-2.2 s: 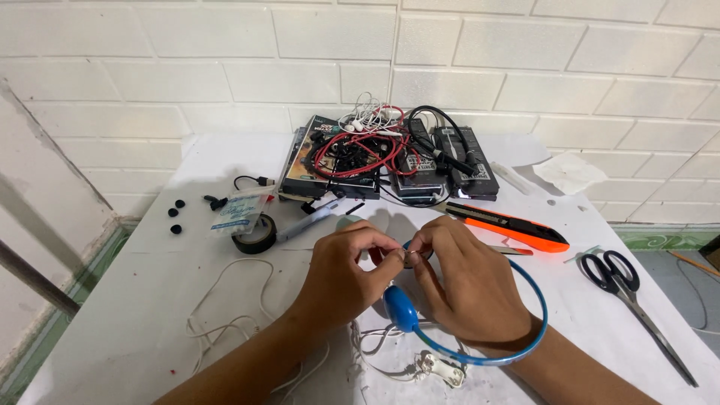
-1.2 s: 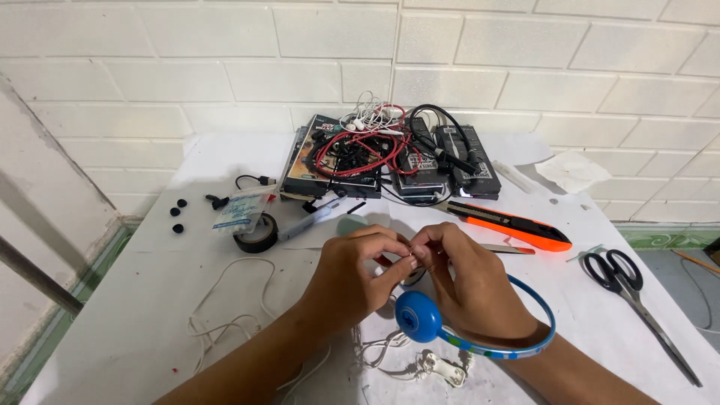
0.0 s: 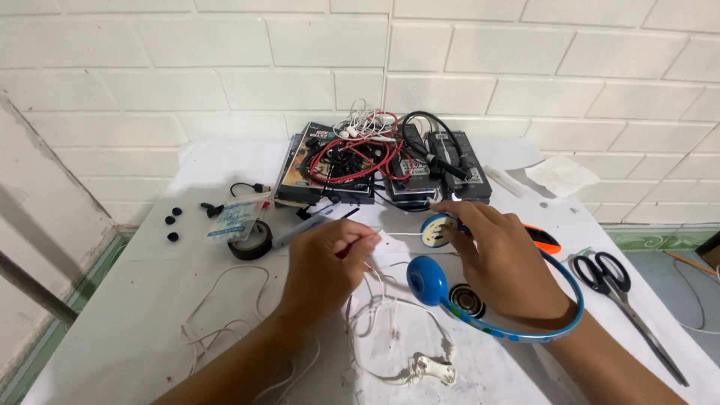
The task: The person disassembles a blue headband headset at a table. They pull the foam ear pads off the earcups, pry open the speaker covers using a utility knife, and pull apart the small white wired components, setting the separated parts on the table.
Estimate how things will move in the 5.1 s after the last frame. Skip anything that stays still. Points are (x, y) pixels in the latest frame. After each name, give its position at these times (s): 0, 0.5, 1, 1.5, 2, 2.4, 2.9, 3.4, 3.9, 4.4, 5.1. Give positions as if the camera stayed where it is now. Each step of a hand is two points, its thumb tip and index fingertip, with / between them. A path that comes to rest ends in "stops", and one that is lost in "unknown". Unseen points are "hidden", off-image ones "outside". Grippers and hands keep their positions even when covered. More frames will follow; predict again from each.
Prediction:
blue headband headset: (426, 280) (428, 274) (419, 292) (398, 252) (396, 249) (404, 243) (406, 242) (412, 247) (416, 268) (402, 257) (406, 269)
white cable with small circuit board and plastic piece: (371, 315) (372, 331) stops
left hand: (375, 242)/(375, 238) (406, 292)/(397, 219) (421, 312)/(435, 267) (409, 280)/(390, 259) (409, 275)/(395, 263) (401, 265)/(391, 227) (389, 257)/(380, 243) (390, 261)/(405, 222) (409, 304)/(418, 245) (401, 292)/(404, 234) (405, 301)/(411, 251)
right hand: (449, 238)/(434, 208) (462, 236)/(446, 203) (455, 230)/(436, 199) (422, 270)/(411, 210) (411, 262)/(401, 230) (425, 257)/(415, 227) (423, 264)/(413, 222) (437, 247)/(434, 228) (431, 248)/(449, 254) (423, 281)/(418, 265) (434, 281)/(425, 266)

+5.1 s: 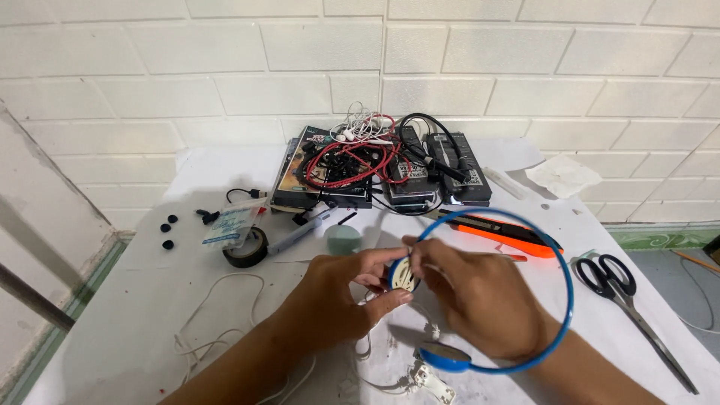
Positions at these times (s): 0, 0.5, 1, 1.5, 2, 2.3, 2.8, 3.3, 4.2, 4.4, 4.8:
blue headband headset: (402, 276) (393, 280) (399, 292) (397, 294) (399, 295) (400, 298) (402, 297) (402, 296) (402, 292) stops
left hand: (401, 308)/(407, 257) (397, 289)/(398, 254) (392, 284)/(400, 269) (390, 285)/(391, 273) (390, 285)/(394, 271) (392, 290)/(395, 271) (391, 293)/(399, 273) (395, 285)/(397, 272) (396, 286)/(396, 271) (397, 280)/(402, 264) (394, 276)/(394, 272)
right hand: (431, 287)/(421, 272) (411, 272)/(416, 262) (410, 276)/(411, 272) (406, 277)/(408, 274) (415, 281)/(411, 273) (411, 284)/(411, 277) (411, 281)/(412, 274) (414, 277)/(408, 283) (416, 274)/(407, 280) (417, 274)/(409, 279) (419, 276)/(413, 277)

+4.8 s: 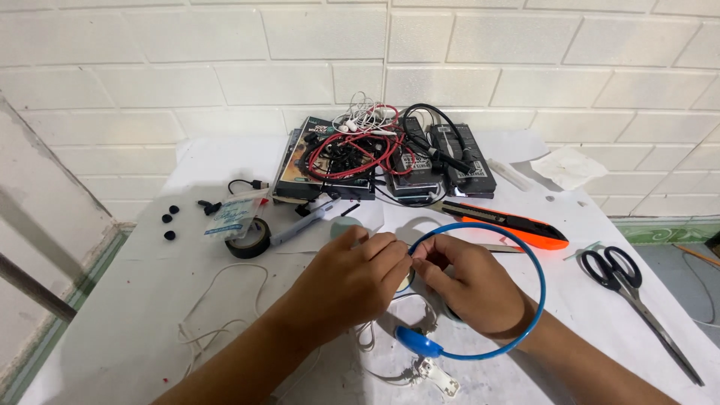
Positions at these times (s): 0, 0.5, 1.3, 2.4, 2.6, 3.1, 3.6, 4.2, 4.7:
left hand: (398, 268)/(398, 264) (401, 264)/(400, 252) (399, 258)/(402, 252) (402, 266)/(398, 254) (406, 266)/(415, 248) (400, 263)/(400, 253) (400, 263)/(398, 257) (399, 260)/(403, 257) (409, 284)/(409, 267)
right hand: (423, 269)/(416, 269) (419, 265)/(411, 270) (423, 266)/(412, 270) (421, 265)/(412, 269) (419, 267)/(412, 267) (422, 267)/(413, 267) (420, 269)/(411, 269) (415, 267)/(401, 270) (416, 267)/(411, 264)

